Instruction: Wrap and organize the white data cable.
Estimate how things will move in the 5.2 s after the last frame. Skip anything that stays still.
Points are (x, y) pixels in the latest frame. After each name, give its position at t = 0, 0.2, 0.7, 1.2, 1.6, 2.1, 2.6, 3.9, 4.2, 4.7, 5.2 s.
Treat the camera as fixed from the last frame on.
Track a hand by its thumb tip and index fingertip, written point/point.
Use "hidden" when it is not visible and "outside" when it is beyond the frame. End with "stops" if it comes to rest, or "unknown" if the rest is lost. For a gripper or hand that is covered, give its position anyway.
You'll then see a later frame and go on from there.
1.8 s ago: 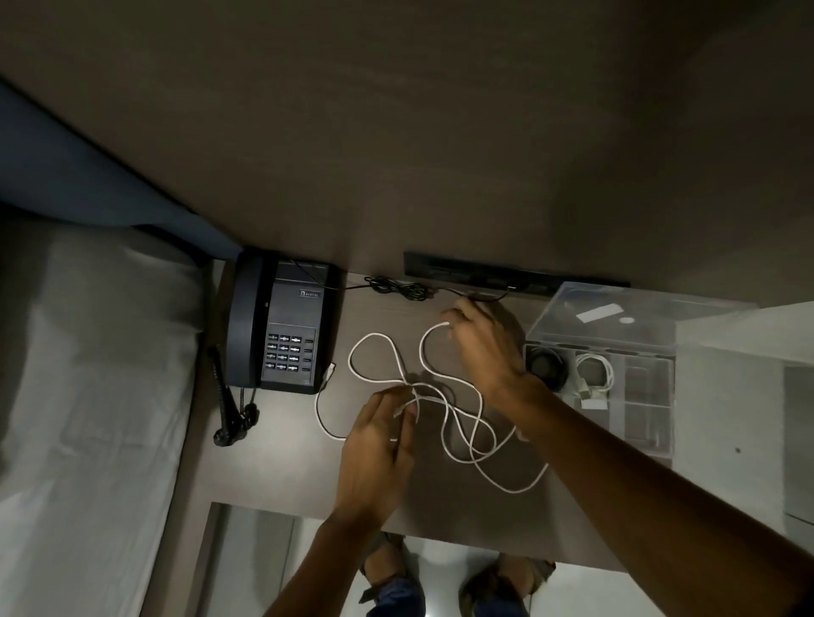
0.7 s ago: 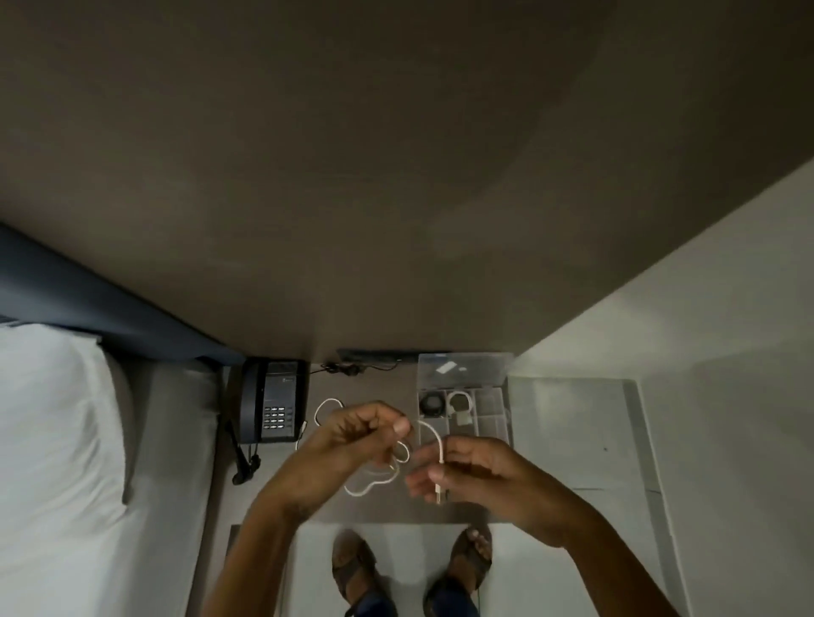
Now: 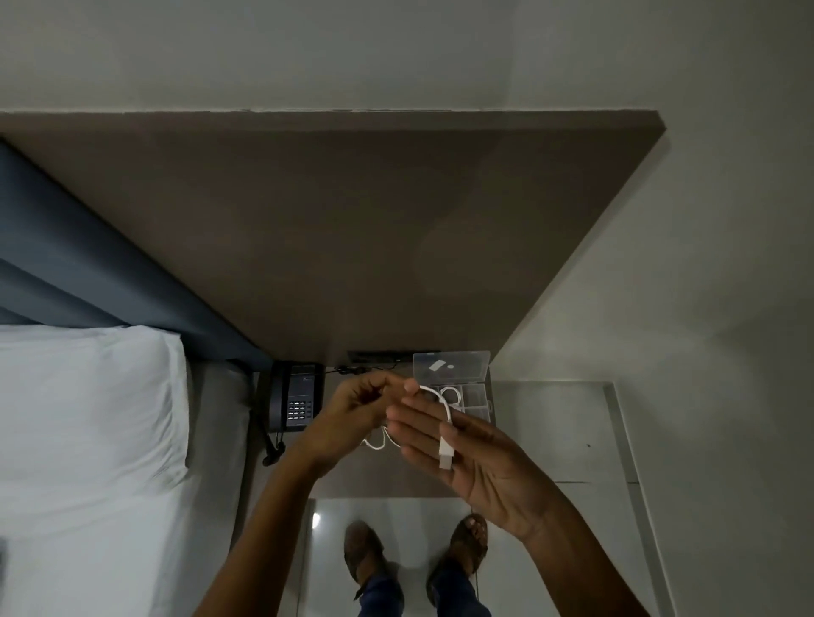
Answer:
white USB data cable: (441, 398) (450, 413) (450, 410) (448, 398) (449, 403) (434, 432) (433, 432) (405, 351) (407, 363) (454, 319) (446, 281)
left hand: (399, 386)/(416, 392) (409, 401)/(423, 400) (413, 427)/(413, 451) (409, 432)/(420, 437) (423, 449)/(425, 455) (426, 426)/(436, 434) (430, 412)/(429, 406) (376, 376)/(374, 387) (401, 334)/(393, 352) (414, 290)/(446, 311) (416, 305)/(418, 346)
right hand: (432, 423)/(400, 399) (427, 428)/(397, 397) (423, 414)/(410, 380) (430, 392)/(420, 365) (429, 397)/(421, 370) (441, 403)/(414, 425) (441, 409)/(405, 427) (393, 358)/(370, 346) (419, 344)/(379, 363) (478, 283)/(442, 289) (479, 260)/(439, 255)

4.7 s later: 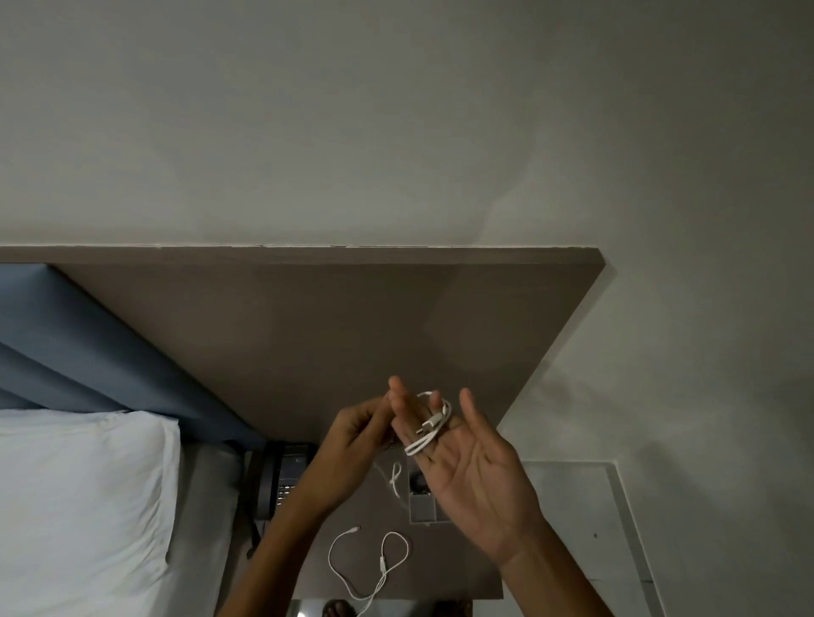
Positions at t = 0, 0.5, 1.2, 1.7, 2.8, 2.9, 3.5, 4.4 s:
white USB data cable: (430, 429) (424, 392) (389, 428) (412, 377) (423, 384) (408, 390) (382, 449) (395, 478)
left hand: (395, 400)/(424, 419) (396, 414)/(398, 452) (381, 383)/(364, 394) (387, 399)/(388, 445) (389, 433)/(386, 459) (388, 437)/(381, 458) (373, 415)/(374, 414) (392, 467)/(402, 449)
right hand: (452, 395)/(420, 398) (452, 374)/(420, 363) (424, 381)/(362, 431) (468, 356)/(408, 350) (457, 370)/(411, 357) (434, 382)/(397, 367) (394, 405)/(358, 451) (414, 445)/(409, 475)

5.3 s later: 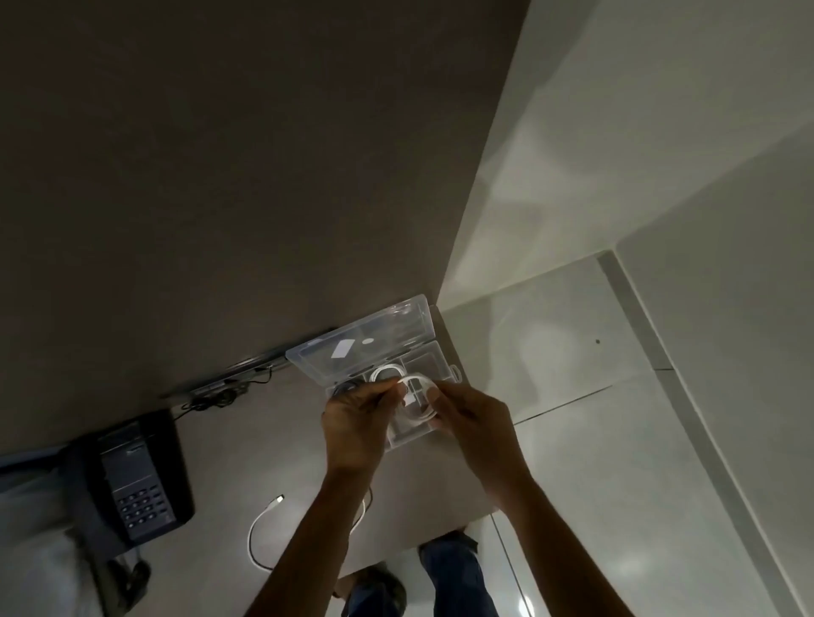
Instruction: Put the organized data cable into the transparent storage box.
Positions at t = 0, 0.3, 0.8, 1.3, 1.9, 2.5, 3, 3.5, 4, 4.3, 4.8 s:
white USB data cable: (417, 397) (426, 372) (426, 366) stops
left hand: (400, 394)/(396, 383) (412, 365)/(415, 363) (416, 359)/(411, 358) (419, 355)/(414, 360) (413, 364)/(415, 369) (412, 362)/(415, 364) (411, 359)/(413, 359) (415, 356)/(414, 356) (409, 357)/(398, 355) (415, 355)/(408, 354) (416, 359)/(409, 362)
right hand: (434, 390)/(424, 387) (440, 362)/(436, 362) (440, 363)/(444, 366) (435, 364)/(438, 358) (436, 365)/(441, 363) (434, 360)/(441, 361) (436, 363)/(438, 349) (436, 362)/(433, 353) (435, 356)/(436, 351) (438, 354)/(438, 354) (435, 357)/(438, 358)

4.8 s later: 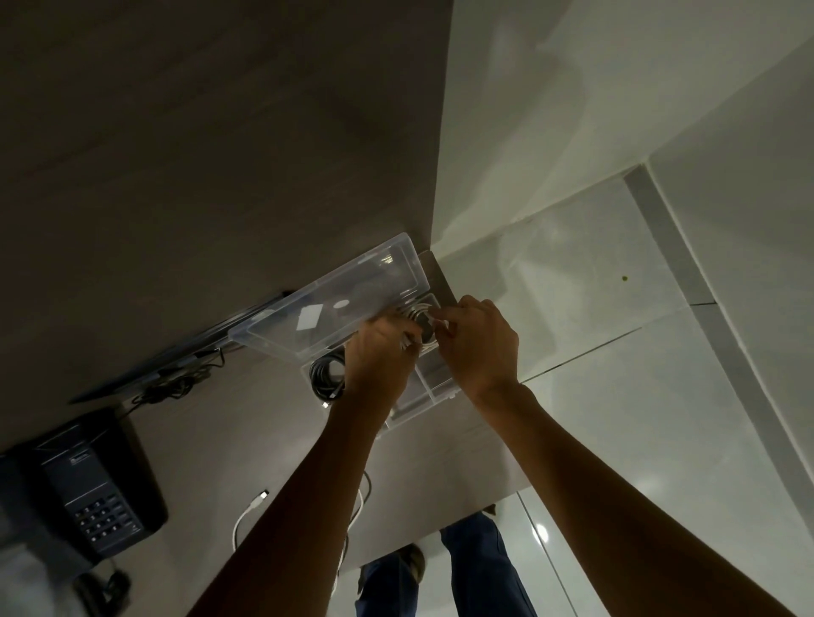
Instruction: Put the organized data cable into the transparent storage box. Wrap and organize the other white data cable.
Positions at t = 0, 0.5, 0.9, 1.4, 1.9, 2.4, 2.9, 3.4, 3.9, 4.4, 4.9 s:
white USB data cable: (237, 534) (237, 534) (237, 534) (237, 534) (237, 534) (237, 534) (237, 534) outside outside outside hidden
left hand: (408, 321)/(401, 324) (415, 332)/(409, 329) (412, 315)/(406, 314) (423, 332)/(417, 332) (409, 342)/(403, 332) (335, 434)/(318, 402) (272, 558)/(268, 546) (293, 576)/(298, 566) (297, 585)/(303, 561) outside unknown
right hand: (432, 316)/(436, 316) (431, 316)/(437, 317) (433, 314)/(438, 318) (429, 335)/(432, 319) (430, 342)/(439, 316) (369, 429)/(375, 380) (354, 528)/(336, 508) (322, 551)/(313, 521) (314, 559)/(319, 525) outside unknown

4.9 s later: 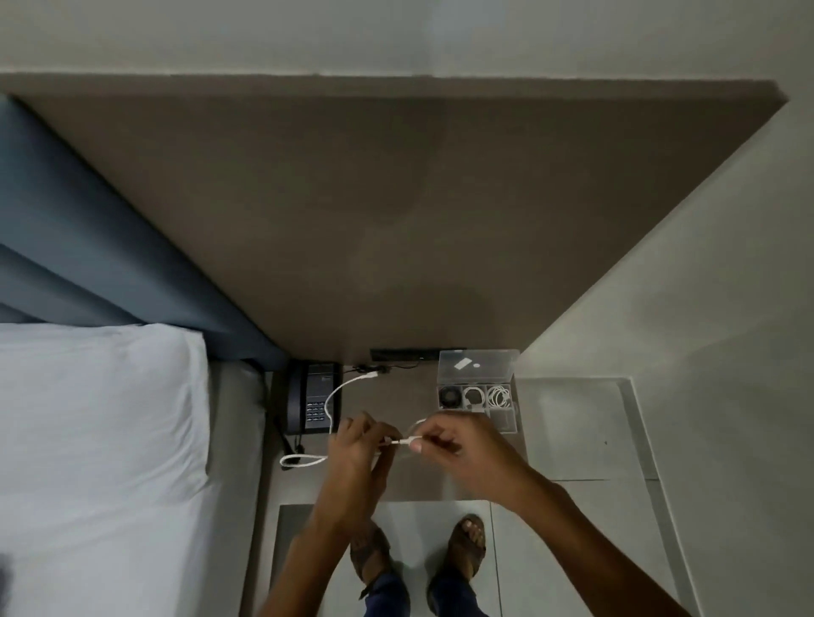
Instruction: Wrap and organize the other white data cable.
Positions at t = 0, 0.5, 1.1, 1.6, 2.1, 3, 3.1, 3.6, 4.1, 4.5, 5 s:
white USB data cable: (388, 443) (405, 438) (423, 387) (424, 403) (435, 407) (443, 340) (458, 318) (476, 394) (490, 400) (466, 409) (492, 412)
left hand: (391, 456)/(399, 442) (390, 455)/(388, 427) (415, 401)/(423, 397) (441, 401)/(443, 384) (429, 416)/(437, 400) (382, 368)/(386, 326) (429, 362)/(444, 301) (473, 383)/(461, 396) (412, 410)/(458, 411) (447, 406)/(452, 389) (482, 366)/(484, 363)
right hand: (416, 444)/(412, 439) (450, 400)/(436, 389) (453, 402)/(433, 391) (467, 391)/(455, 408) (506, 331)/(482, 312) (496, 338)/(473, 335) (480, 348)/(455, 346) (519, 349)/(497, 341) (570, 297)/(543, 268) (482, 359)/(459, 350) (485, 394)/(464, 435)

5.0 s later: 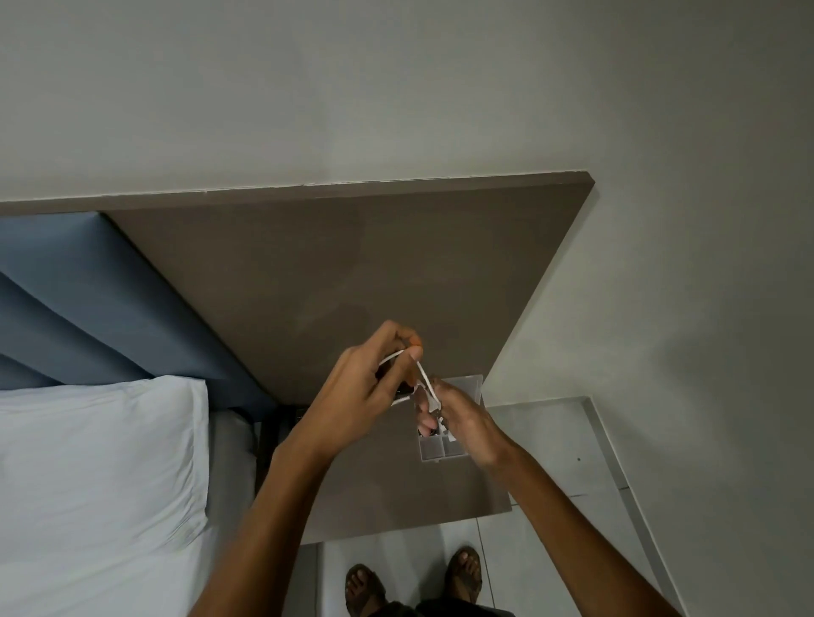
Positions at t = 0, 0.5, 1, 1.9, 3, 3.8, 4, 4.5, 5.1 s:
white USB data cable: (425, 378) (426, 383) (420, 369) (428, 377) (431, 380) (422, 399) (425, 405) (427, 407) (419, 399)
left hand: (417, 351)/(419, 351) (409, 334)/(412, 337) (391, 326)/(393, 331) (417, 390)/(417, 410) (420, 405)/(408, 428) (412, 370)/(410, 388) (422, 371)/(417, 387) (432, 374)/(428, 393) (416, 370)/(406, 375)
right hand: (430, 381)/(419, 412) (431, 370)/(411, 405) (434, 370)/(434, 392) (446, 354)/(425, 344) (445, 358)/(429, 345) (426, 379)/(402, 394) (426, 382)/(399, 399) (427, 375)/(403, 376) (421, 381)/(398, 394)

